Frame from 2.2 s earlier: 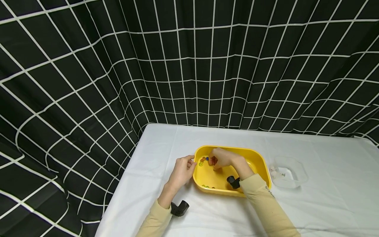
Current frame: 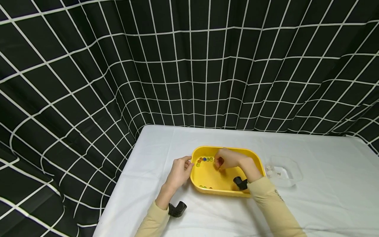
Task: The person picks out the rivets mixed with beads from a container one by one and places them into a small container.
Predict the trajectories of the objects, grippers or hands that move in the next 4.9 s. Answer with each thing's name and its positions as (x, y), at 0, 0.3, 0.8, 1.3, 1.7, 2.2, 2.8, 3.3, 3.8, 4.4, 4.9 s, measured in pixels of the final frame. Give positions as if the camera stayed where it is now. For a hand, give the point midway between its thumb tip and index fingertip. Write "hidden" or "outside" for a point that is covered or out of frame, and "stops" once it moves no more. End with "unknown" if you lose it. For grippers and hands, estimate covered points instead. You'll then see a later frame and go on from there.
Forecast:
small metal rivet: (217, 169) (222, 167) (229, 165) (236, 163) (241, 162) (249, 161) (257, 160) (265, 160) (272, 161) (275, 162) (277, 163)
right hand: (224, 168) (228, 166) (235, 165) (241, 164) (246, 163) (254, 162) (262, 161) (271, 161) (277, 163) (280, 164) (282, 165)

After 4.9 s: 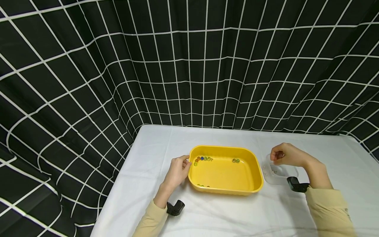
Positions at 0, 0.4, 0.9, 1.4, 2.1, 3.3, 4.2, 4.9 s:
right hand: (277, 163) (278, 163) (272, 160) (262, 157) (242, 158) (222, 162) (217, 163) (217, 164)

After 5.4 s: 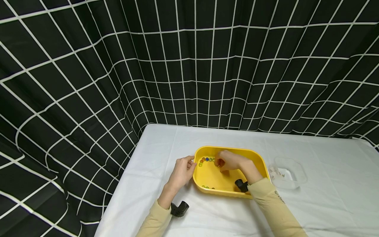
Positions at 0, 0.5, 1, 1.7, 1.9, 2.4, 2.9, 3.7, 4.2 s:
small metal rivet: hidden (220, 170) (222, 171) (234, 166) (240, 164) (248, 163) (256, 163) (270, 163) (280, 165)
right hand: (224, 168) (226, 170) (227, 170) (240, 165) (244, 164) (253, 164) (261, 163) (276, 164) (286, 166)

